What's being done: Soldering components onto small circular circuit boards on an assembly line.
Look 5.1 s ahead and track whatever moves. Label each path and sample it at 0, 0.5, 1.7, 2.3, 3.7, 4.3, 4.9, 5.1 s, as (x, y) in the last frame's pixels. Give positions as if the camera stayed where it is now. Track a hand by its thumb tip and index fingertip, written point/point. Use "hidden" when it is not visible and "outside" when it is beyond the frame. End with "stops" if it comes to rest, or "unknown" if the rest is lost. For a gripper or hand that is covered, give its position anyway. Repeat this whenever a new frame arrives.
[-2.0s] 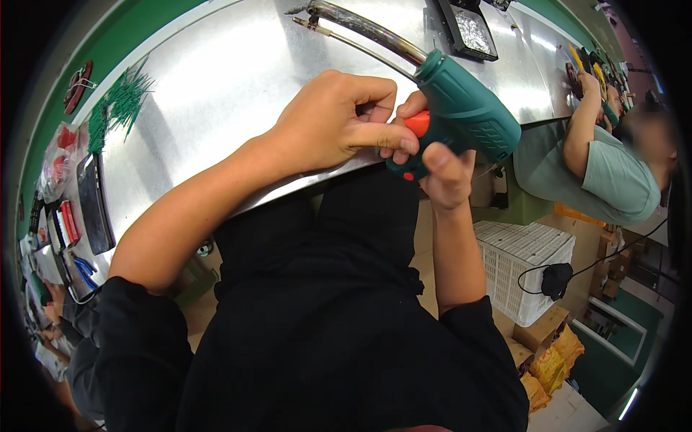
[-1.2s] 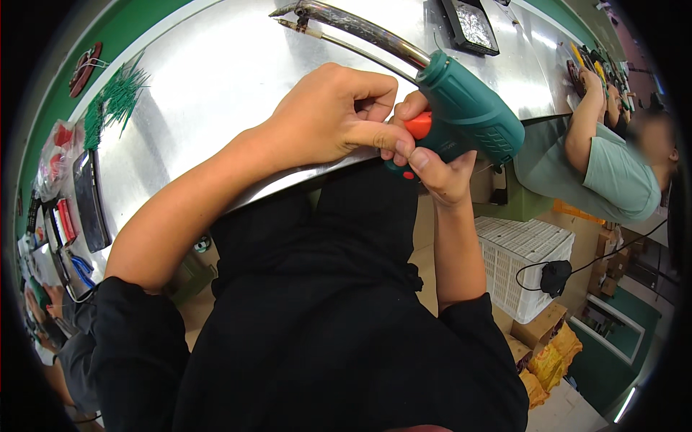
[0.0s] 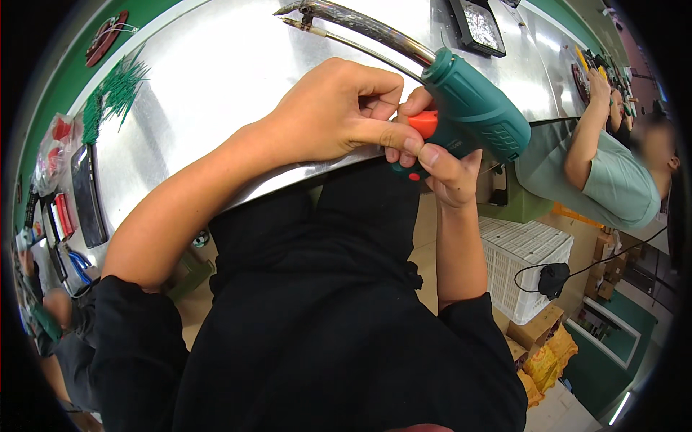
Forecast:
maroon disc with circuit boards: (106, 39) (106, 39) (143, 3) outside (276, 109) stops
left hand: (405, 143)/(362, 120) (417, 146)/(357, 121) outside outside (148, 84)/(145, 79) (160, 59)/(158, 58) (248, 64)/(249, 44) (264, 71)/(269, 39)
right hand: (419, 150)/(406, 94) (424, 146)/(409, 99) (422, 125)/(418, 97) (418, 121)/(412, 95) (425, 112)/(417, 90) (425, 120)/(416, 94) (422, 123)/(412, 96) (444, 130)/(423, 101)

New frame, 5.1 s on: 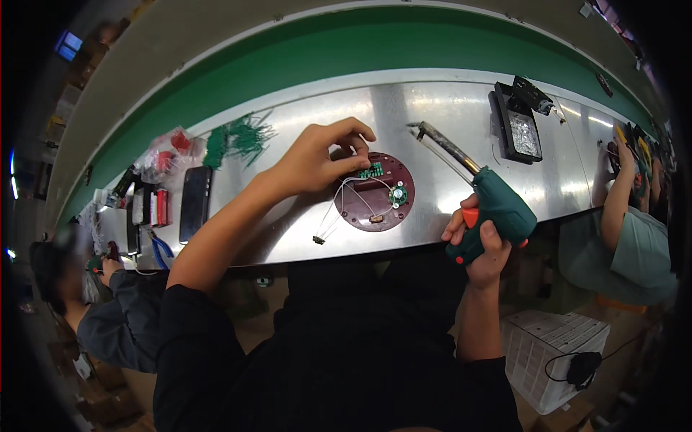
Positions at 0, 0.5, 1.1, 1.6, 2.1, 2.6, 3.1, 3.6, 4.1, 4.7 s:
teal soldering gun: (496, 198) (467, 220) (479, 220) (479, 216) (477, 218) (476, 224) (484, 218) (479, 225) (479, 230) (476, 229)
maroon disc with circuit boards: (374, 191) (374, 191) (374, 191) (374, 191) (374, 191) (374, 191) (374, 191) (370, 199) (368, 204) (369, 205)
left hand: (366, 162)/(371, 140) (367, 165)/(376, 140) (372, 167)/(375, 143) (372, 166)/(374, 143) (372, 166)/(375, 144) (372, 167)/(376, 144) (372, 166)/(376, 144) (370, 166)/(383, 143) stops
right hand: (479, 221)/(469, 200) (446, 240)/(446, 221) (462, 242)/(456, 226) (462, 239)/(456, 227) (461, 239)/(456, 235) (453, 244)/(451, 232) (465, 240)/(458, 234) (458, 246)/(455, 233) (458, 253)/(453, 242) (453, 251)/(451, 246)

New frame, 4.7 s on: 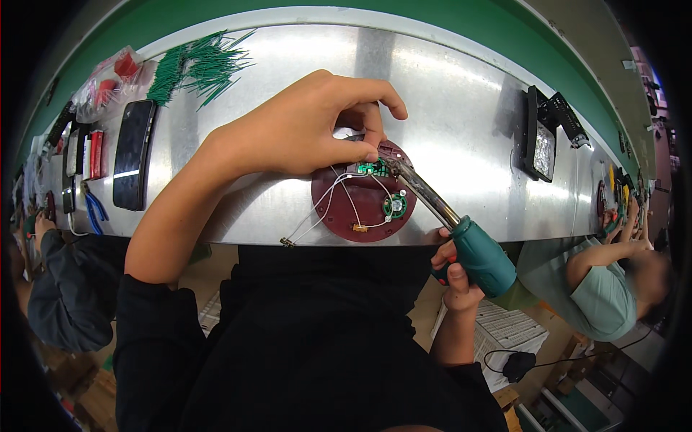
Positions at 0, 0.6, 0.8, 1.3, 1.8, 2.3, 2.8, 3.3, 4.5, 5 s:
teal soldering gun: (476, 244) (493, 248) (495, 248) (501, 249) (501, 249) (502, 248) (492, 254) (488, 253) (476, 248) (479, 246)
left hand: (371, 149)/(401, 121) (372, 150)/(399, 123) (374, 149)/(401, 126) (372, 144)/(390, 118) (358, 142)/(355, 132) (391, 142)/(382, 142) (388, 142)/(380, 139) (368, 158)/(366, 150) (354, 162)/(344, 143) (354, 161)/(346, 146)
right hand: (448, 264)/(440, 250) (469, 268)/(455, 248) (472, 270)/(457, 248) (479, 270)/(463, 246) (480, 269)/(463, 247) (480, 269)/(463, 246) (472, 277)/(451, 249) (464, 278)/(454, 232) (446, 271)/(444, 242) (455, 270)/(445, 254)

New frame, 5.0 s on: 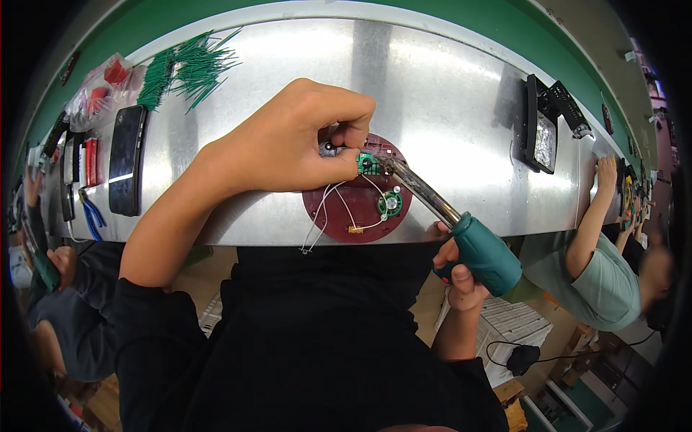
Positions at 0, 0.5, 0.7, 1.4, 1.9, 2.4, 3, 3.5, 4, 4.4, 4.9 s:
teal soldering gun: (479, 242) (481, 240) (478, 241) (490, 236) (498, 234) (511, 232) (492, 246) (478, 240) (489, 241) (493, 238) (524, 258)
maroon disc with circuit boards: (357, 189) (357, 189) (357, 189) (357, 189) (357, 189) (357, 189) (364, 189) (361, 189) (361, 189) (361, 189) (414, 119)
left hand: (346, 157)/(337, 143) (348, 158)/(339, 145) (349, 158)/(340, 144) (352, 160)/(344, 145) (355, 158)/(346, 145) (389, 169)/(388, 153) (375, 160)/(361, 155) (375, 161)/(361, 156) (369, 159)/(359, 157) (372, 159)/(360, 156) (369, 151)/(419, 70)
right hand: (455, 266)/(445, 249) (463, 268)/(446, 242) (454, 265)/(443, 240) (468, 265)/(453, 241) (483, 264)/(461, 233) (499, 260)/(471, 228) (476, 275)/(453, 238) (456, 259)/(454, 230) (467, 267)/(458, 236) (477, 267)/(461, 227) (512, 287)/(494, 243)

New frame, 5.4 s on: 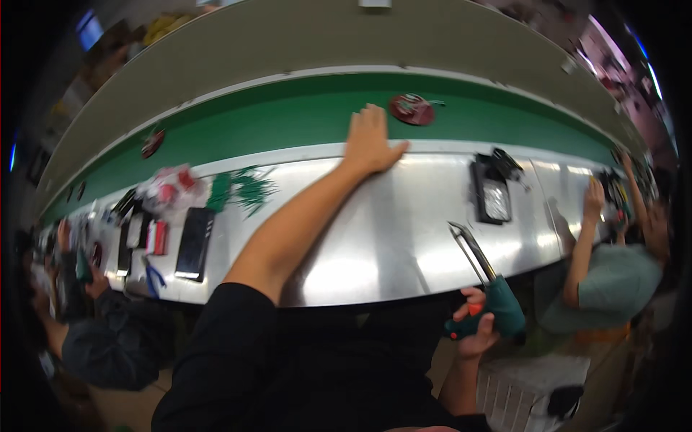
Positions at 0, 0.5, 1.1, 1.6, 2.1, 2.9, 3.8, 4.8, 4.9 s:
teal soldering gun: (501, 300) (501, 292) (496, 313) (484, 311) (484, 320) (475, 314) (498, 313) (471, 302) (470, 294)
maroon disc with circuit boards: (152, 143) (152, 143) (152, 143) (152, 143) (152, 143) (212, 119) (248, 119) (347, 258) (353, 262)
left hand: (406, 145)/(379, 107) (427, 145)/(400, 114) (283, 99)/(255, 78) (221, 117)/(195, 98) (243, 112)/(219, 111) (243, 117)/(220, 105) (265, 120)/(242, 99) (356, 295)/(345, 234) (356, 290)/(341, 235)
right hand: (492, 321)/(476, 298) (488, 309)/(480, 286) (471, 326)/(475, 306) (469, 322)/(464, 303) (470, 330)/(467, 312) (460, 323)/(455, 306) (490, 319)/(477, 307) (460, 317)/(448, 293) (458, 312)/(445, 286)

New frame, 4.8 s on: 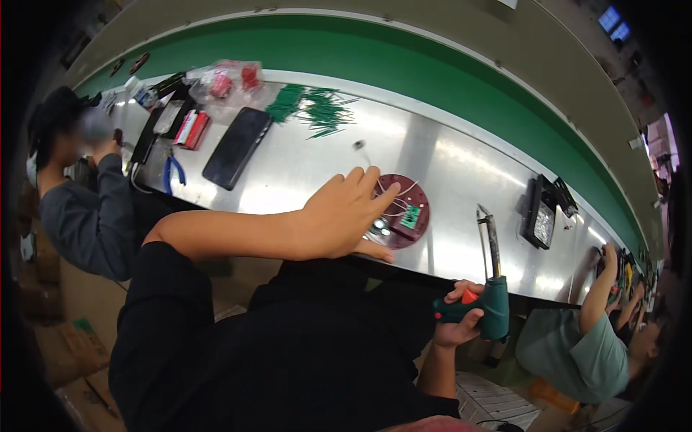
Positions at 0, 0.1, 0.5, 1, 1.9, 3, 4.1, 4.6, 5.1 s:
teal soldering gun: (494, 301) (497, 292) (496, 273) (505, 269) (491, 278) (489, 309) (480, 302) (496, 276) (500, 262)
maroon disc with circuit boards: (394, 212) (400, 218) (399, 219) (399, 219) (401, 218) (413, 221) stops
left hand: (383, 255)/(392, 188) (387, 250)/(389, 187) (337, 138)/(333, 131) (335, 130)/(331, 126) (413, 188)/(410, 183) (425, 212)/(428, 195) (424, 211)/(428, 199) (422, 209)/(428, 195) (418, 211)/(422, 197)
right hand: (480, 313)/(472, 285) (482, 307)/(473, 277) (483, 290)/(468, 261) (503, 285)/(475, 260) (479, 297)/(458, 265) (468, 327)/(467, 296) (460, 313)/(460, 300) (487, 292)/(469, 273) (499, 277)/(471, 259)

